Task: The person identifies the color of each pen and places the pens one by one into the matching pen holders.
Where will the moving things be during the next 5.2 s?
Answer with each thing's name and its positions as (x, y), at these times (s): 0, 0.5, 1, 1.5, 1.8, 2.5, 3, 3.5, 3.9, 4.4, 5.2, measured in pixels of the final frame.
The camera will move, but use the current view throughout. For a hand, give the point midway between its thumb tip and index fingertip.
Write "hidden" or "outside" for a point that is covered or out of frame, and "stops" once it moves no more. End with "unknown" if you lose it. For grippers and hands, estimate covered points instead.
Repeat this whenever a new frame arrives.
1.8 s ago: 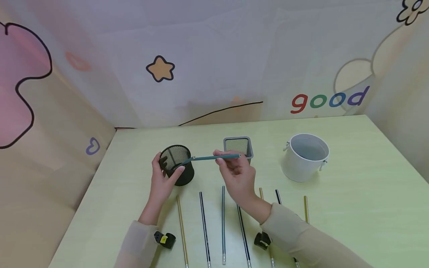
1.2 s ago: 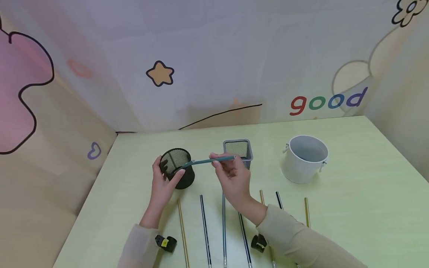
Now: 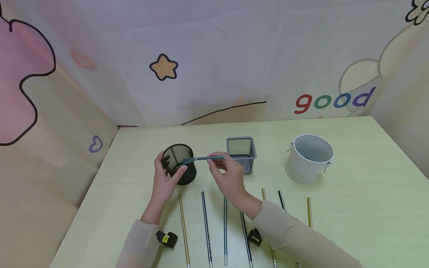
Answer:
teal pencil: (203, 159) (199, 158) (195, 159) (191, 160) (190, 161) stops
right hand: (212, 157) (209, 157) (205, 158) (201, 158) (200, 157) (198, 159) (200, 159) (202, 160) (207, 165) (212, 175) (219, 186)

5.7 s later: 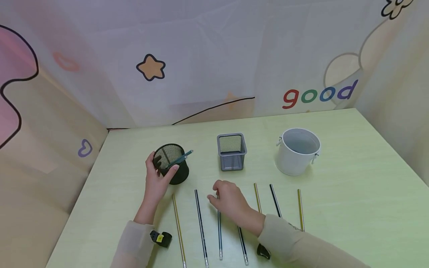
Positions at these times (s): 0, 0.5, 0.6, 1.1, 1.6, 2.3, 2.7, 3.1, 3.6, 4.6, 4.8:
teal pencil: (220, 222) (220, 222) (220, 222) (220, 222) (219, 221) (223, 220) (223, 219) (224, 219) (223, 212) (220, 203) (219, 201)
right hand: (214, 190) (217, 194) (218, 195) (220, 198) (223, 199) (223, 199) (224, 199) (224, 198) (224, 194) (221, 187) (219, 186)

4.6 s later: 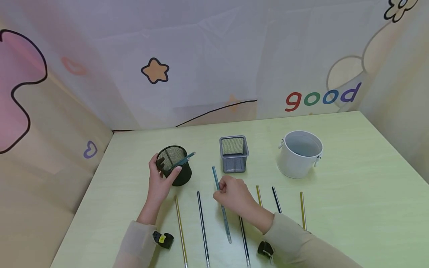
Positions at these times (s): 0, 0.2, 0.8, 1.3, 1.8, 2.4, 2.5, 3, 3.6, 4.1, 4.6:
teal pencil: (222, 205) (221, 203) (221, 199) (219, 193) (217, 181) (218, 172) (218, 170) (217, 167) (212, 163) (208, 163) (200, 163)
right hand: (223, 189) (222, 187) (222, 182) (222, 179) (222, 173) (222, 168) (222, 167) (223, 165) (217, 162) (212, 162) (208, 161)

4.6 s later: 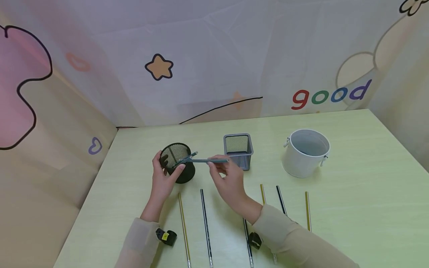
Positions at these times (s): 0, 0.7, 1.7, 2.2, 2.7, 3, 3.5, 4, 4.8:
teal pencil: (204, 161) (194, 159) (188, 159) stops
left hand: (177, 156) (177, 156) (177, 155) (177, 155) (177, 156) (177, 156) (177, 155) (176, 156) (177, 169)
right hand: (212, 160) (204, 159) (196, 158) (197, 160) (199, 160) (202, 159) (209, 153) (217, 150) (233, 146)

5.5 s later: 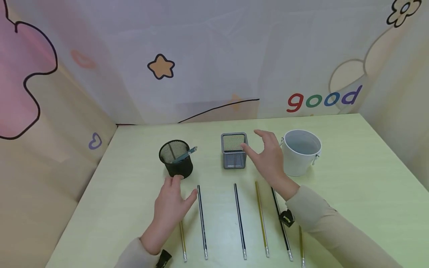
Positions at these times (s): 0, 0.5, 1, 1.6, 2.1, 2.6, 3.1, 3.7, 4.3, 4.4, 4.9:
dark navy pencil: (202, 222) (202, 222) (202, 222) (202, 222) (202, 222) (202, 223) (201, 222) (200, 222) (199, 221) (200, 220) (199, 214)
left hand: (193, 182) (203, 193) (208, 201) (206, 203) (205, 205) (204, 204) (204, 205) (204, 206) (204, 206) (204, 205) (205, 200)
right hand: (248, 138) (270, 135) (288, 137) (295, 142) (299, 144) stops

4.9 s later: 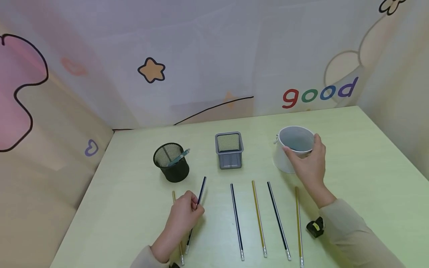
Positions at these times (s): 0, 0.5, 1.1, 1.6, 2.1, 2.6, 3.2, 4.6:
dark navy pencil: (196, 215) (202, 208) (203, 199) (202, 193) (201, 187) (204, 183) (216, 174) (259, 157)
left hand: (201, 201) (206, 198) (206, 194) (205, 189) (205, 183) (209, 180) (219, 171) (257, 156)

